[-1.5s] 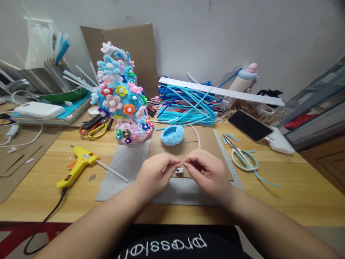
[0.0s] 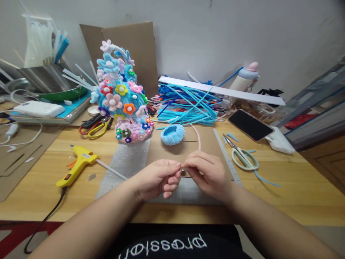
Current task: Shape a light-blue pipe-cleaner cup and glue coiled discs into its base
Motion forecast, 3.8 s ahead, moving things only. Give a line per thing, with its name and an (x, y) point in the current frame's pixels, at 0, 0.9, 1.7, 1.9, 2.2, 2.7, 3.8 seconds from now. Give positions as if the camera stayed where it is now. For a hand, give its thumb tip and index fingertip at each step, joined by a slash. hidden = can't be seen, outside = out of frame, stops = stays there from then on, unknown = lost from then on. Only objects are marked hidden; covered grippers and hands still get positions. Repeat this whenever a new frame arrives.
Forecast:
thin gold twist tie with small white tag: (183, 170) (184, 169) (184, 169) (182, 170) (182, 166) (184, 164) (181, 160)
left hand: (183, 164)/(179, 176) (183, 167)/(181, 177) (184, 168)/(181, 172) (185, 168)/(181, 172) (185, 167)/(181, 169) (184, 162)/(179, 164) (182, 163)/(178, 162)

